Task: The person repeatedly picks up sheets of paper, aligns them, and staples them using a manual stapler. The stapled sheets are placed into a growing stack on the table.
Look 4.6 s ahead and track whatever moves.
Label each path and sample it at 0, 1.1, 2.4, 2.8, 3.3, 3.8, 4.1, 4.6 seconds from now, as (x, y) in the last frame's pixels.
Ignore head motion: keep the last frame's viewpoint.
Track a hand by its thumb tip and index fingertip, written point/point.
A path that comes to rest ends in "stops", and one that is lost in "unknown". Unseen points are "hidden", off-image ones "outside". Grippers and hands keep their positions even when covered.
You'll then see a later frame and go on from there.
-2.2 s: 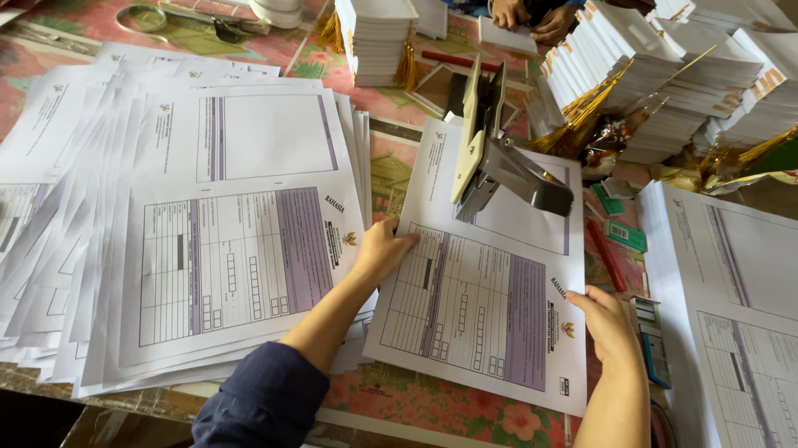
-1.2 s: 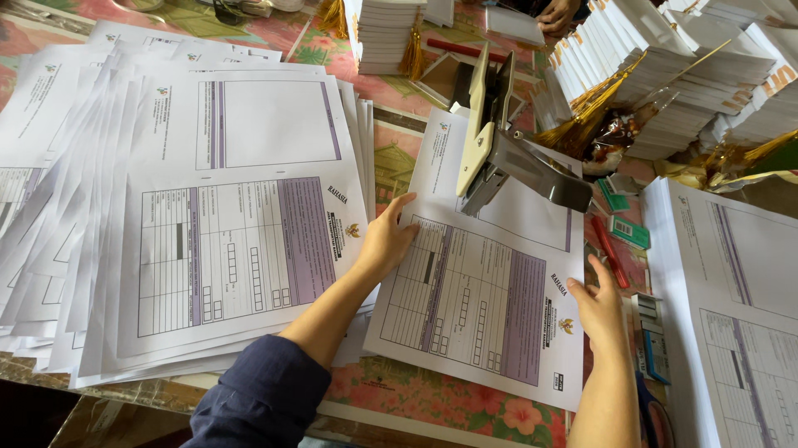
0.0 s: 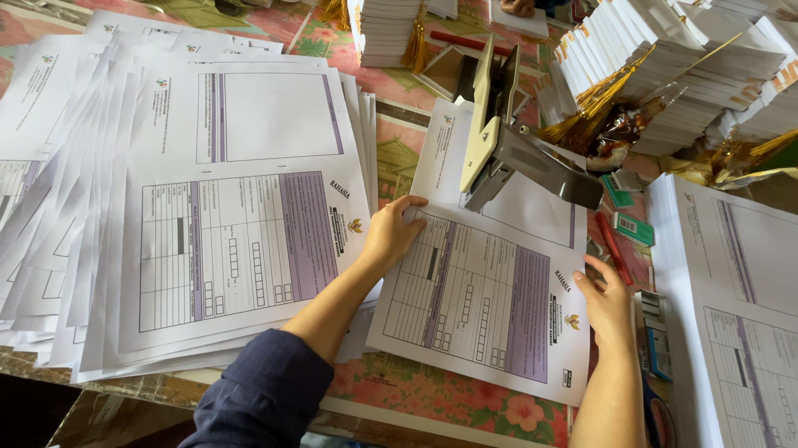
purple and white printed form set: (486, 241) (488, 236) (439, 219) (433, 209) (430, 220) (259, 181) (267, 179) (236, 191)
purple and white printed form set: (744, 311) (744, 311) (744, 311) (744, 311) (744, 311) (744, 311) (794, 316) (784, 316)
black and cream long-arm stapler: (499, 143) (500, 133) (496, 141) (492, 124) (477, 142) (505, 173) stops
left hand: (424, 229)/(428, 209) (430, 230)/(432, 203) (361, 212)/(368, 194) (360, 213)/(366, 192) (344, 212)/(356, 191) (194, 206)/(185, 171) (267, 296)/(274, 266) (266, 298)/(274, 280)
right hand: (577, 279)/(589, 260) (452, 210)/(478, 161) (498, 75)/(481, 95) (440, 198)/(445, 161) (602, 94)/(581, 86) (700, 372)/(723, 377) (711, 373)/(721, 379) (702, 374)/(723, 377)

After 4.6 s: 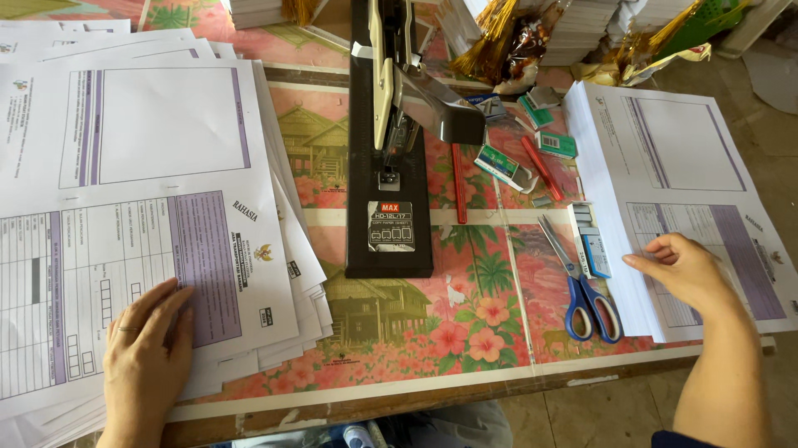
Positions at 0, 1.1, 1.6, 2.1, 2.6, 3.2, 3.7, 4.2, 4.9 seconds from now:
purple and white printed form set: (680, 202) (524, 341) (535, 422) (529, 384) (445, 309) (270, 306) (415, 200) (416, 189) (417, 186)
black and cream long-arm stapler: (391, 122) (391, 122) (391, 122) (391, 122) (391, 122) (391, 122) (391, 122) (391, 122) (391, 63)
left hand: (186, 319)/(188, 297) (436, 281)/(424, 268) (395, 324)/(398, 318) (340, 304)/(344, 268) (316, 302)/(309, 301) (193, 364)/(189, 360) (358, 211)/(345, 208) stops
right hand: (630, 266)/(648, 263) (425, 383)/(423, 382) (611, 296)/(627, 309) unknown

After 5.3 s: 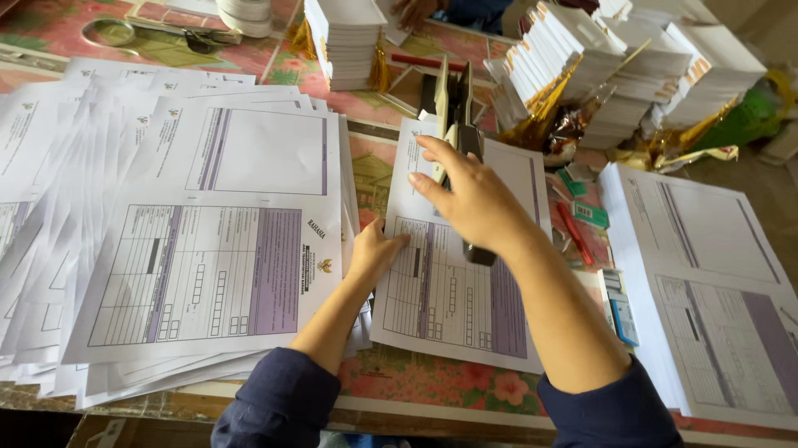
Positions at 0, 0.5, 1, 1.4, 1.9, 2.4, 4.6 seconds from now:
purple and white printed form set: (459, 230) (470, 227) (412, 218) (410, 216) (411, 214) (251, 204) (203, 194)
purple and white printed form set: (711, 284) (711, 284) (711, 284) (711, 284) (711, 284) (706, 267) (518, 343)
black and cream long-arm stapler: (454, 139) (434, 146) (437, 143) (444, 142) (433, 136) (450, 161) (450, 161)
left hand: (413, 243)/(398, 235) (410, 244)/(398, 235) (345, 231)/(336, 222) (341, 232)/(329, 230) (340, 230)/(327, 221) (182, 225)/(172, 225) (449, 341)/(453, 345)
right hand: (420, 182)/(423, 143) (450, 107)/(427, 95) (466, 40)/(444, 63) (425, 127)/(419, 119) (445, 153)/(425, 143) (658, 310)/(673, 315) outside

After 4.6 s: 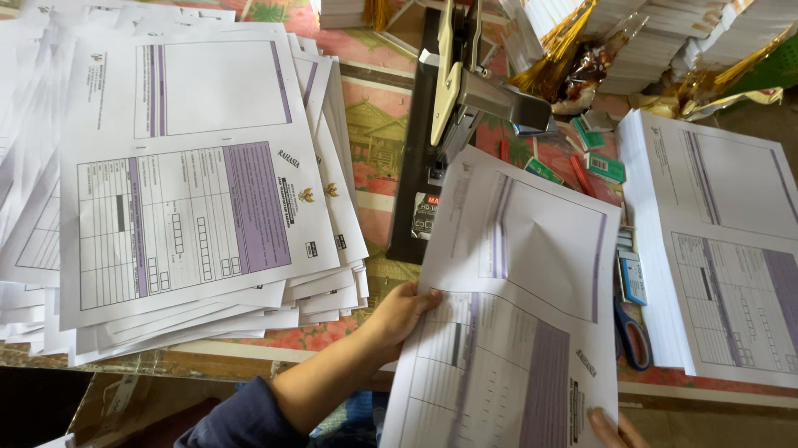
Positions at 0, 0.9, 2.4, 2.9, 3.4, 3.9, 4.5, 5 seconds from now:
purple and white printed form set: (514, 305) (471, 189) (463, 187) (453, 185) (400, 177) (400, 171) (394, 176) (198, 154)
black and cream long-arm stapler: (449, 122) (449, 122) (449, 122) (433, 86) (431, 96) (438, 96) (442, 92) (449, 124)
left hand: (443, 302)/(446, 306) (391, 243)/(391, 218) (384, 242)/(387, 223) (390, 235)/(390, 217) (319, 222)/(328, 204) (312, 219)/(322, 201) (298, 221)/(307, 198) (92, 215)/(114, 266)
right hand: (595, 419)/(594, 409) (556, 260)/(552, 252) outside (396, 170)/(391, 144) (417, 92)/(406, 84) (416, 109)/(405, 100) (482, 33)/(459, 43) (674, 306)/(688, 317)

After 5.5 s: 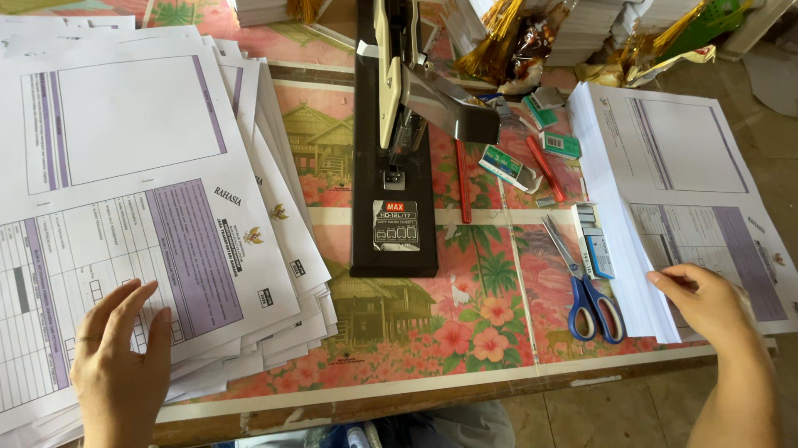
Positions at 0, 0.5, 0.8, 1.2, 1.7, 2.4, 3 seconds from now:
purple and white printed form set: (683, 203) (679, 201) (688, 203) (662, 321) (551, 332) (575, 266) (500, 255)
left hand: (162, 320)/(153, 296) (165, 322)/(164, 302) (171, 317)/(165, 296) (486, 286)/(482, 284) (469, 304)/(481, 287) (388, 270)/(375, 247) (280, 318)/(276, 312)
right hand: (652, 284)/(659, 292) (663, 292)/(663, 289) (706, 326)/(704, 306) (511, 377)/(531, 353) (638, 321)/(676, 292) (706, 334)/(733, 301) (561, 344)/(554, 333)

